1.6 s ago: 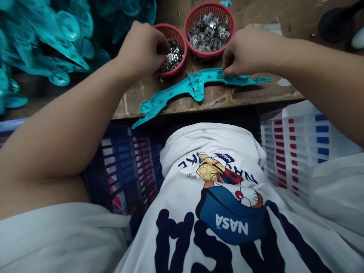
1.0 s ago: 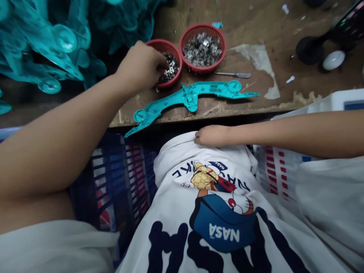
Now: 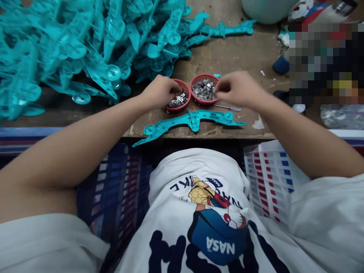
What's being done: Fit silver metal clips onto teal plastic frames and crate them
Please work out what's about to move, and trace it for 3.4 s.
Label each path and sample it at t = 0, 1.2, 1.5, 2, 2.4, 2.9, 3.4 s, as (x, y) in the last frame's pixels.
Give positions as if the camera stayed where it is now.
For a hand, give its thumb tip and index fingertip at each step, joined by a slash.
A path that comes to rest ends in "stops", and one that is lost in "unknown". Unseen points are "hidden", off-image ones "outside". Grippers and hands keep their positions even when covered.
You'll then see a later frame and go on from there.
small thin screwdriver: (229, 108) hidden hidden hidden hidden hidden (207, 113)
left hand: (179, 96)/(181, 95) (192, 132)/(197, 122) (189, 127)/(192, 125) (189, 128)/(192, 126) (194, 129)/(199, 124) (191, 127)/(203, 117) (191, 127)/(203, 116)
right hand: (216, 97)/(214, 98) (204, 104)/(199, 103) (206, 112)/(203, 115) (204, 116)/(201, 119) (225, 104)/(222, 106) (214, 120)/(209, 118) (213, 120)/(210, 121)

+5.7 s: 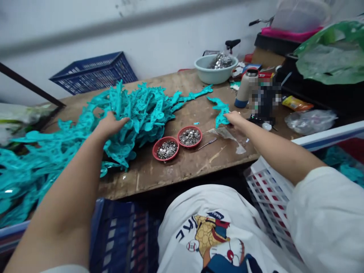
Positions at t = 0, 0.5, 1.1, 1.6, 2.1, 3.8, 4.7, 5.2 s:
teal plastic frame: (221, 108) (227, 103) stops
teal plastic frame: (118, 110) (117, 109) (145, 69) (199, 157) (191, 157) (187, 163) (184, 163) (182, 164)
left hand: (132, 119)/(117, 117) (127, 110)/(114, 118) (143, 107)/(142, 104) (201, 185)/(203, 184) (192, 189)/(196, 179) (168, 152)/(168, 154) (168, 148)/(170, 149) (172, 146)/(175, 146)
right hand: (222, 116)/(222, 117) (216, 127)/(220, 122) (192, 114)/(191, 103) (207, 147)/(200, 150) (196, 134)/(195, 134) (199, 155)/(201, 152) (202, 149)/(197, 151) (201, 151)/(199, 154)

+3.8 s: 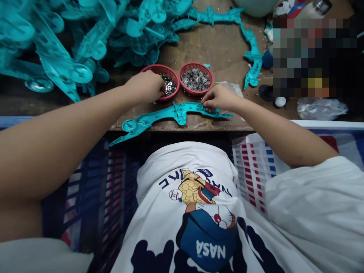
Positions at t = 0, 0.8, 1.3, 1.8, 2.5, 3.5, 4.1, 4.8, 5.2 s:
left hand: (156, 92)/(156, 95) (159, 83)/(160, 88) (169, 80)/(170, 84) (172, 85)/(168, 87) (186, 99)/(184, 89) (198, 97)/(188, 92) (196, 94)/(194, 95) (187, 127)/(193, 119) (188, 125)/(195, 118)
right hand: (196, 108)/(200, 105) (203, 102)/(196, 102) (201, 104)/(198, 107) (203, 101)/(197, 106) (192, 89)/(181, 93) (189, 90)/(183, 90) (192, 90)/(194, 93) (197, 113)/(197, 114) (196, 115)/(196, 116)

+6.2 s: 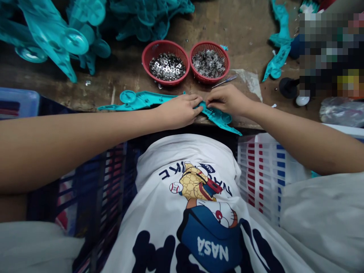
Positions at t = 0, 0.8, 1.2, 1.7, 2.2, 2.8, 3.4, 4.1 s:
teal plastic frame: (182, 102) (184, 105) (181, 105) (183, 105) (183, 107) (187, 105) (188, 104) (192, 103)
small thin screwdriver: (225, 81) (220, 82) (214, 104) (212, 104) (216, 95) (221, 83) (218, 85) hidden
left hand: (193, 117)/(203, 108) (191, 115)/(204, 108) (187, 114)/(198, 98) (187, 117)/(203, 98) (188, 117)/(202, 102) (188, 114)/(202, 103) (188, 113)/(202, 103) (195, 102)/(194, 103)
right hand: (205, 106)/(203, 108) (230, 83)/(225, 83) (212, 106)/(214, 105) (217, 110)/(213, 110) unknown

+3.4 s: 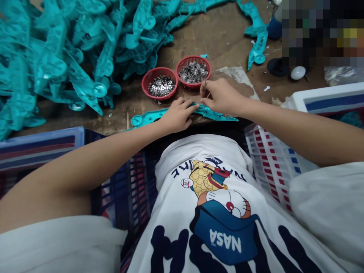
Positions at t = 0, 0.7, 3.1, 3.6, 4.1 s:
teal plastic frame: (187, 111) (187, 109) hidden (257, 38) (257, 38)
teal plastic frame: (200, 5) (200, 5) (200, 5) (196, 3) outside
small thin screwdriver: (205, 87) hidden (215, 87) stops
left hand: (188, 118)/(198, 107) (191, 107)/(192, 109) (180, 131)/(182, 129) (180, 133)/(182, 127) (177, 134)/(180, 125)
right hand: (198, 101)/(198, 98) (205, 109)/(207, 102) unknown

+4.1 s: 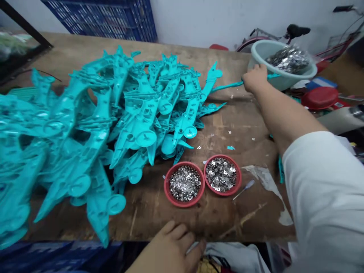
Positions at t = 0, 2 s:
teal plastic frame: (245, 82) (212, 224)
left hand: (196, 257)/(202, 244) (201, 214)/(199, 210)
right hand: (246, 80)/(248, 82) (232, 163)/(226, 161)

